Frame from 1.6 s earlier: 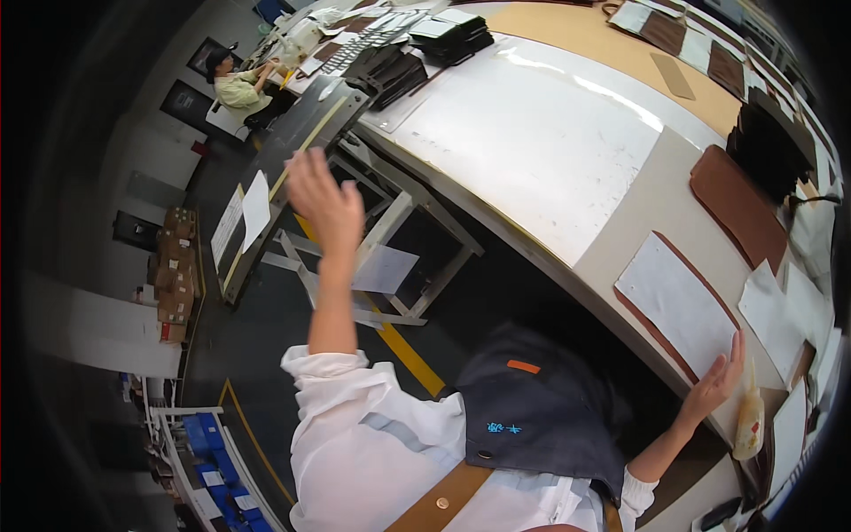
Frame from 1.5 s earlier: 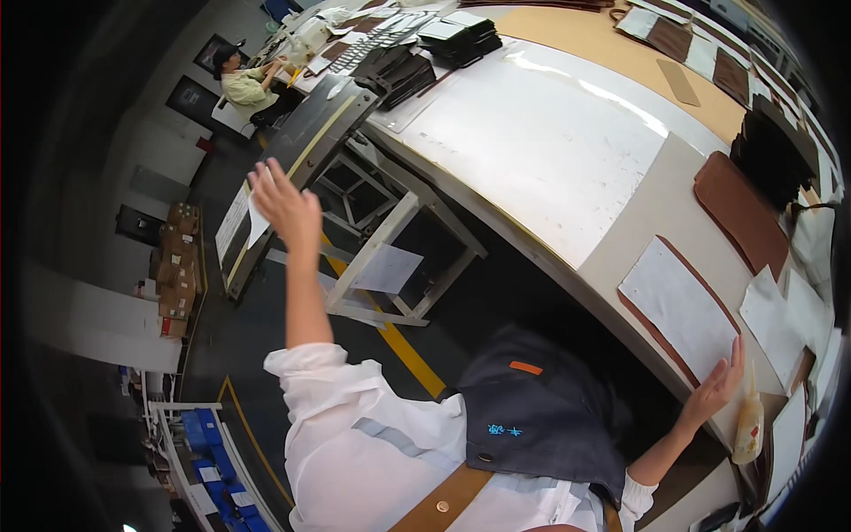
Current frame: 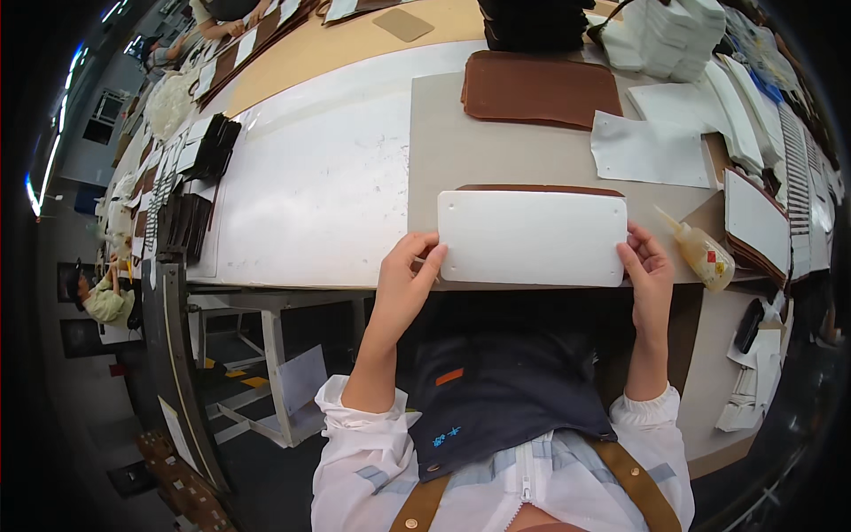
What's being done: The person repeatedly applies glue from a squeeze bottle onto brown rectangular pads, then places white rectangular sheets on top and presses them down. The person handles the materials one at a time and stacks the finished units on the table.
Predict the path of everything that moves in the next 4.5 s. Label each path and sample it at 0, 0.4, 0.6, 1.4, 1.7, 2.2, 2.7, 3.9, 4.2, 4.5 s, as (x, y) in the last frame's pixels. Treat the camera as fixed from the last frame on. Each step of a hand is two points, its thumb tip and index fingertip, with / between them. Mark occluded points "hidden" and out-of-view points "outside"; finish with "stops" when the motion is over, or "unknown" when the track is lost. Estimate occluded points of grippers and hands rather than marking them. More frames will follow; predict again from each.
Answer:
stiff white rounded sheet: (532, 238) (552, 221) (551, 217) (548, 221) (543, 222) (546, 223) (556, 225) (554, 231) (548, 232) (542, 234)
left hand: (445, 252)/(443, 231) (462, 247)/(471, 220) stops

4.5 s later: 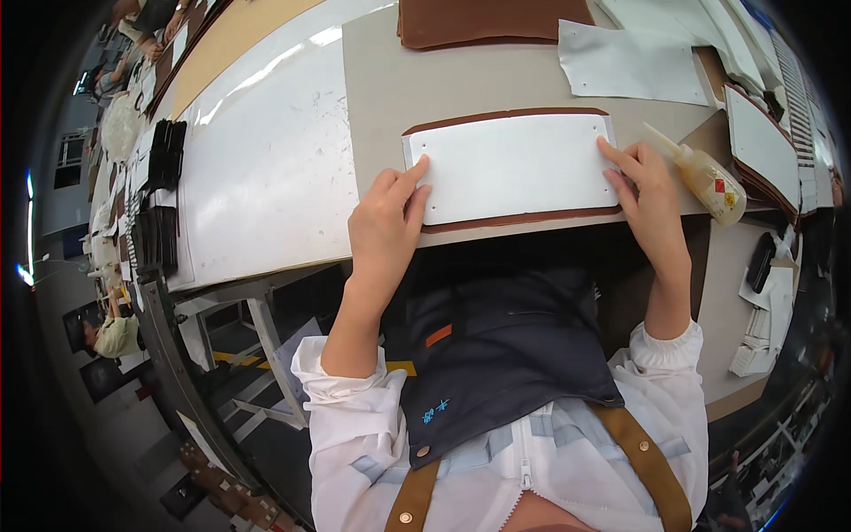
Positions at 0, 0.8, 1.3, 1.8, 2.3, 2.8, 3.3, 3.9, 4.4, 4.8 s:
brown rectangular pad: (508, 114) (508, 114) (508, 114) (508, 114) (558, 206) (746, 168) (770, 189) stops
stiff white rounded sheet: (513, 168) (516, 163) (516, 163) (516, 163) (561, 201) (758, 142) (775, 159) stops
brown rectangular pad: (487, 19) (487, 19) (487, 19) (487, 19) (487, 19) (487, 19) (487, 19) (487, 19) (487, 19) outside
left hand: (425, 190)/(426, 162) (500, 165)/(500, 122) (512, 189)/(494, 127) (424, 190)/(406, 148) (356, 169)/(358, 148) (364, 173)/(370, 155) (359, 170)/(365, 155) (367, 171)/(372, 157) (441, 97)/(438, 67) (475, 14)/(474, 7)
right hand: (611, 174)/(605, 144) (534, 163)/(533, 116) (524, 193)/(550, 117) (513, 222)/(540, 141) (678, 204)/(674, 170) (781, 205)/(776, 159) (706, 115)/(701, 77) (711, 118)/(723, 89) (704, 200)/(729, 158) (700, 211)/(740, 166)

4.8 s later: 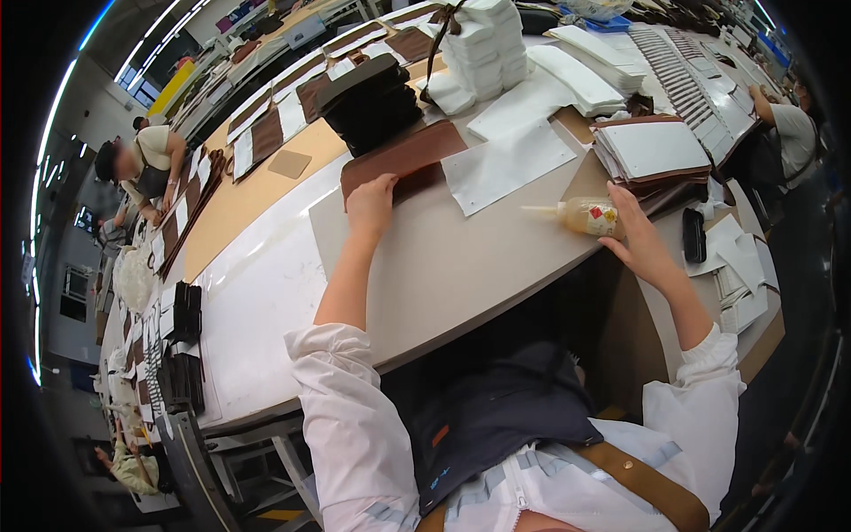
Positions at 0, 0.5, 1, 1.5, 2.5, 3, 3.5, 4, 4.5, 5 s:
brown rectangular pad: (404, 158) (423, 256) (438, 275) (444, 284) stops
glue squeeze bottle: (589, 217) (593, 214) (597, 201) (588, 212) (554, 212) (555, 211) (549, 216) (509, 231) (445, 259) (384, 282)
left hand: (388, 181)/(387, 175) (401, 292)/(415, 270) (433, 317)/(441, 291) (473, 344)/(451, 295) (317, 334)/(313, 320) (316, 336)/(315, 323) unknown
right hand: (604, 240)/(610, 183) (606, 225)/(621, 183) (629, 200)/(622, 184) (611, 208)/(624, 183) (572, 201)/(585, 187) (574, 203)/(588, 187) (566, 207)/(583, 191) (520, 230)/(546, 201) (457, 260)/(482, 220) (394, 289)/(409, 240)

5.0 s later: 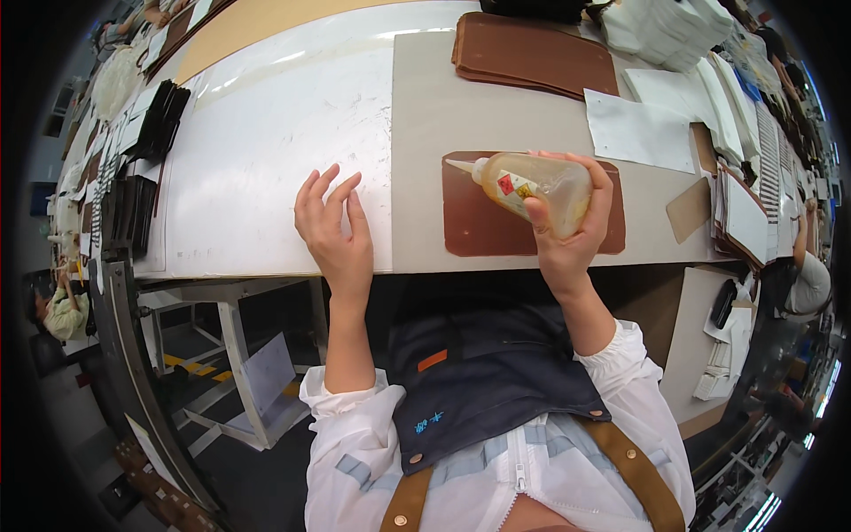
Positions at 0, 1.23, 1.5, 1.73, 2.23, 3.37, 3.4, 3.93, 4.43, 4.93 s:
glue squeeze bottle: (535, 189) (541, 200) (675, 153) (704, 166) (691, 162) (694, 284) (690, 288) (662, 302) (617, 307) (529, 302)
right hand: (521, 197)/(571, 152) (566, 195)/(547, 148) (719, 155)/(662, 121) (735, 169)/(716, 148) (709, 161)/(701, 143) (710, 289)/(711, 269) (703, 296)/(708, 278) (661, 311)/(688, 302) (603, 321)/(649, 297) (508, 326)/(572, 288)

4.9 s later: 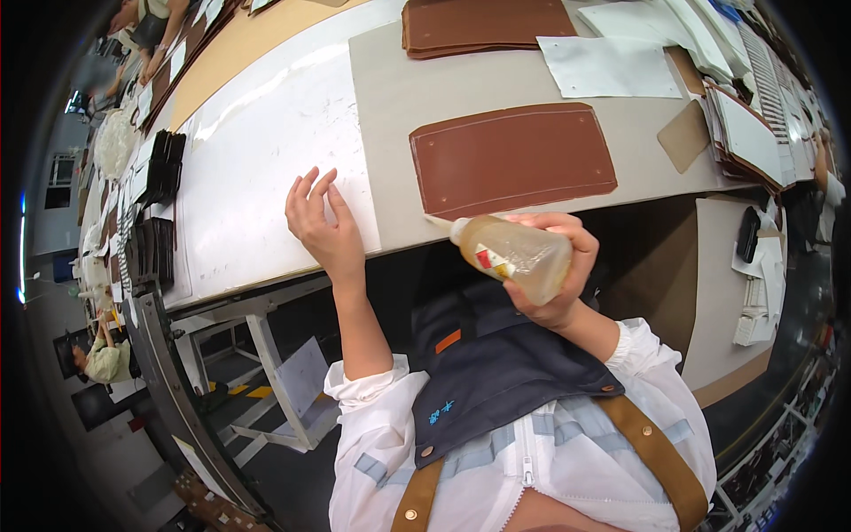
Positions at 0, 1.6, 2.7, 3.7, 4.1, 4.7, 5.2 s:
glue squeeze bottle: (512, 254) (702, 160) stops
thin white sheet: (609, 68) (642, 63) (742, 49) (631, 12) (511, 12) (519, 156) (518, 157)
thin white sheet: hidden hidden (594, 29) (564, 36) stops
left hand: (331, 190)/(335, 174) (549, 50)/(548, 65) (529, 32)/(520, 44) outside/(603, 2) outside (414, 161)/(419, 157) (426, 178)/(424, 155)
right hand: (498, 284)/(555, 232) (593, 67)/(599, 67) (778, 69)/(774, 68) (609, 90)/(650, 5) (615, 121)/(607, 101) (606, 131)/(603, 135) (602, 124)/(601, 126)

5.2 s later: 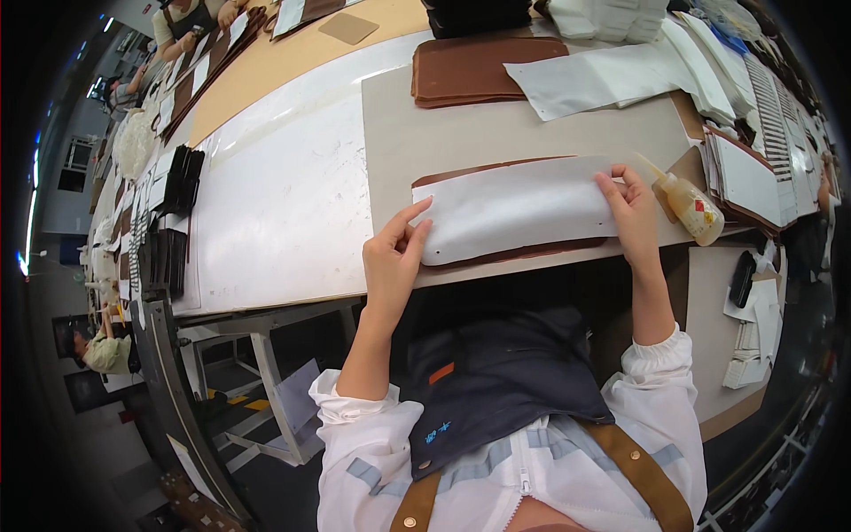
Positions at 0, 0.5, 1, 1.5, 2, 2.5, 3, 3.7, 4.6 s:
thin white sheet: (515, 209) (526, 178) (528, 205) (520, 212) (513, 207) stops
left hand: (427, 225)/(427, 202) (417, 216)/(409, 190) (411, 201)/(410, 188) (438, 234)/(430, 203) (437, 230)/(426, 206) (436, 229)/(423, 207) (434, 231)/(423, 208) (429, 233)/(417, 208) (424, 239)/(414, 207)
right hand: (599, 177)/(598, 178) (659, 181)/(658, 169) (647, 169)/(650, 165) (610, 180)/(611, 177) unknown

